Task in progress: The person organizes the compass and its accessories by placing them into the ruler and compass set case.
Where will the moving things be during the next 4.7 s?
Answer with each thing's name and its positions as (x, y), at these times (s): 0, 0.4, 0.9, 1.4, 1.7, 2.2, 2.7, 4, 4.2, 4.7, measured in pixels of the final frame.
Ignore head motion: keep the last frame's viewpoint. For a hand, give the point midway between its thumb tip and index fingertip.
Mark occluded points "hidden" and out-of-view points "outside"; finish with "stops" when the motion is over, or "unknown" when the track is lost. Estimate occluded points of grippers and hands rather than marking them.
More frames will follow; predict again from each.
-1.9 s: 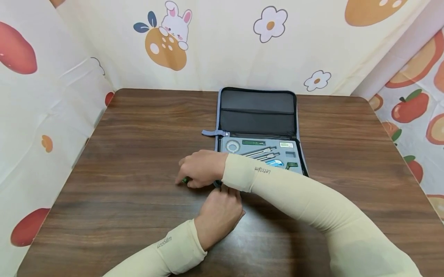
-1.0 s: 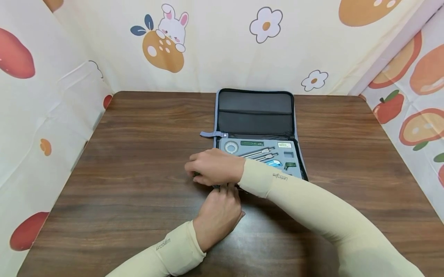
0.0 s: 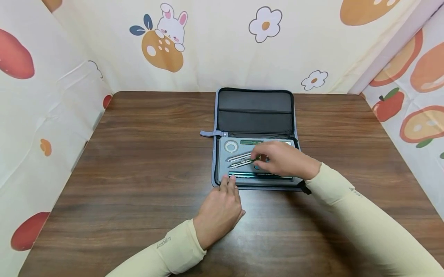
blue zippered compass set case: (257, 137) (257, 137) (257, 137) (257, 137) (257, 137) (257, 137) (257, 137) (263, 147) (263, 156) (268, 159)
small green pencil sharpener: (262, 158) (276, 158) (288, 151) (288, 153) (288, 153) (289, 153) (289, 153) (289, 153) (289, 153) hidden
left hand: (241, 199) (241, 199) (242, 199) (242, 199) (242, 199) (242, 198) (241, 197) (246, 195) (255, 183) (245, 169)
right hand: (253, 164) (277, 160) (290, 152) (293, 155) (293, 156) (294, 141) (298, 110) (314, 132) (316, 141) (317, 158)

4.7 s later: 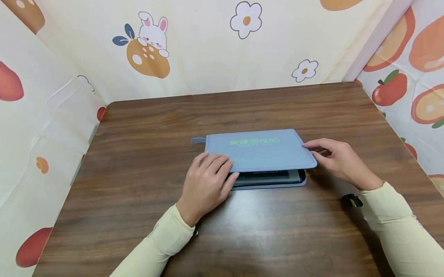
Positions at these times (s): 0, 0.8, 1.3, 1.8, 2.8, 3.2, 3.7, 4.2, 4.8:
left hand: (234, 170) (242, 187) stops
right hand: (309, 152) (307, 142) (301, 135) (303, 138) (311, 154) (313, 160) (319, 171) (322, 180) (321, 185)

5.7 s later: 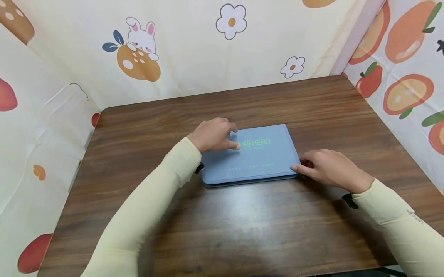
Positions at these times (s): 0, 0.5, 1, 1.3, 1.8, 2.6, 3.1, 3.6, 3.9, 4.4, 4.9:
blue zippered compass set case: (250, 155) (249, 155) (246, 160) (242, 161) (239, 168) (238, 147) (235, 142) (233, 139) (233, 140) (233, 137) (231, 133)
left hand: (238, 141) (240, 138) (235, 144) (229, 147) (226, 155) (219, 140) (215, 137) (211, 135) (211, 136) (211, 135) (209, 131)
right hand: (301, 172) (299, 172) (298, 168) (294, 161) (292, 156) (292, 118) (287, 106) (284, 108) (282, 109) (278, 112) (272, 125)

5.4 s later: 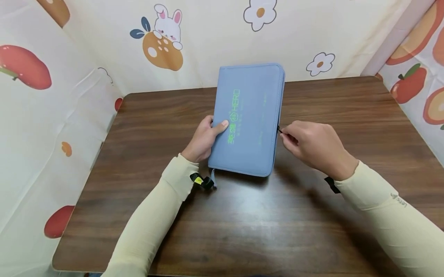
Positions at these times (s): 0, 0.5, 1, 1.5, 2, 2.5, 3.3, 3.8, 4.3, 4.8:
blue zippered compass set case: (246, 121) (245, 113) (236, 105) (234, 102) (237, 102) (241, 103) (249, 104) (246, 109) (255, 135) (257, 152)
left hand: (226, 120) (223, 116) (217, 111) (216, 111) (217, 110) (222, 111) (230, 110) (226, 114) (233, 128) (241, 141)
right hand: (288, 137) (284, 144) (280, 148) (280, 152) (277, 153) (270, 158) (254, 170) (280, 166) (305, 125) (306, 120)

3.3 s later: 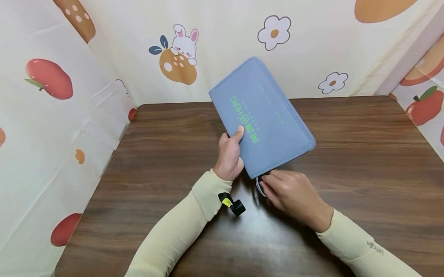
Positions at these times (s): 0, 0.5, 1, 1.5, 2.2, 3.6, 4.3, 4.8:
blue zippered compass set case: (261, 119) (257, 124) (266, 150) (268, 168) (269, 165) (274, 148) (271, 154) (269, 154)
left hand: (242, 124) (238, 128) (244, 142) (252, 155) (251, 147) (230, 148) (229, 151) (229, 152)
right hand: (265, 186) (292, 183) (318, 143) (320, 137) (320, 143) (323, 159) (318, 161) (319, 163)

